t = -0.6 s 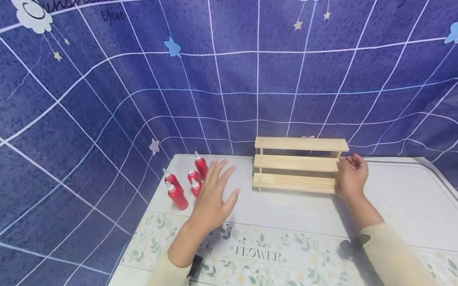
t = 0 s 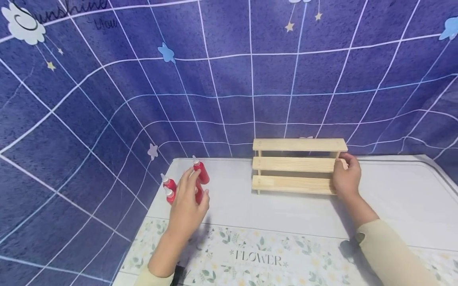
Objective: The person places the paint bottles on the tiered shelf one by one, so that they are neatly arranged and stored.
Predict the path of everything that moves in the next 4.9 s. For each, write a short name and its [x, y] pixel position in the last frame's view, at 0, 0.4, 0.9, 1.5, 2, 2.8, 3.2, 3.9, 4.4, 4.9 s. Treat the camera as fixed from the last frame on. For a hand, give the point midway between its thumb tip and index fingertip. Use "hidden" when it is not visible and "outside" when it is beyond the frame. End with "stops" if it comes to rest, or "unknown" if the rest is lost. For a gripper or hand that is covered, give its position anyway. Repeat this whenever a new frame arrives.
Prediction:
red paint bottle with white nozzle: [200, 195] [200, 195] [200, 195] [201, 197] [200, 199] [220, 193] [223, 187] [231, 186] [237, 186] [240, 185]
left hand: [198, 180] [197, 185] [193, 186] [195, 193] [195, 196] [213, 189] [217, 183] [224, 181] [230, 180] [232, 178]

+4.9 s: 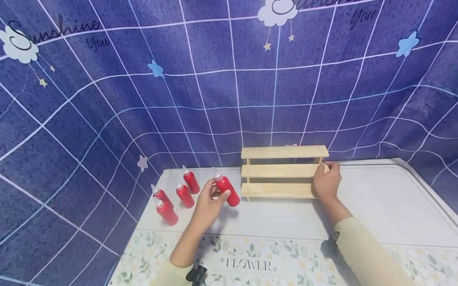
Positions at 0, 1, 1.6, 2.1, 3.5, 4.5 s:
red paint bottle with white nozzle: [228, 191] [238, 181] [242, 176] [244, 174] [249, 169] [252, 161]
left hand: [221, 185] [232, 175] [237, 172] [238, 170] [244, 164] [249, 164]

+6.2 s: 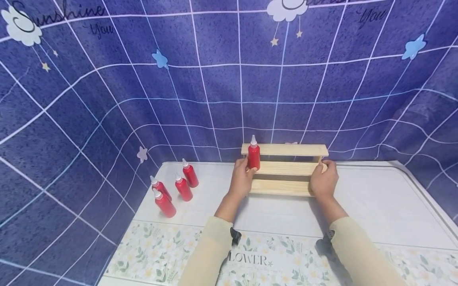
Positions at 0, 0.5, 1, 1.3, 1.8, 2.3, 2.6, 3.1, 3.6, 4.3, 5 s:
left hand: [248, 160] [247, 161] [246, 161] [244, 161] [243, 162] [242, 165] [243, 169] [241, 172] [238, 172] [235, 174] [230, 172]

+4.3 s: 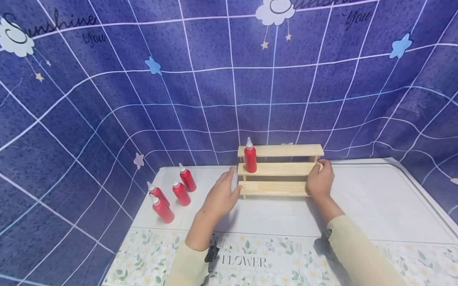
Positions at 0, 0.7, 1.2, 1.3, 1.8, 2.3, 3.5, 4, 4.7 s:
left hand: [232, 176] [226, 175] [220, 179] [219, 179] [214, 183] [204, 180] [170, 172] [174, 177] [176, 185]

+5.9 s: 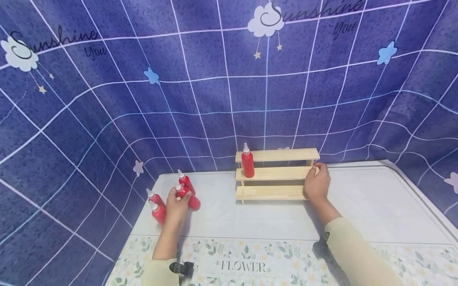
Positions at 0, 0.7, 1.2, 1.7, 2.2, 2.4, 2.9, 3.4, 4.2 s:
red paint bottle with white nozzle: [188, 197] [194, 191] [194, 195] [202, 196] [211, 192] [215, 192] [222, 191] [224, 191] [234, 188]
left hand: [179, 189] [183, 182] [181, 182] [191, 180] [202, 179] [206, 179] [213, 179] [212, 177] [222, 177]

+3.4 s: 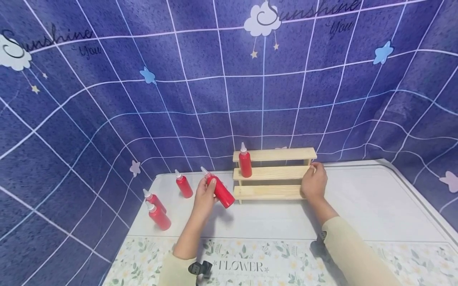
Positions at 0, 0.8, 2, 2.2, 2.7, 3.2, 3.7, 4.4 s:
red paint bottle with white nozzle: [221, 191] [231, 189] [240, 188] [243, 187] [244, 187] [251, 186] [255, 186] [259, 182]
left hand: [209, 177] [220, 177] [234, 178] [237, 178] [239, 179] [245, 179] [250, 182] [255, 180]

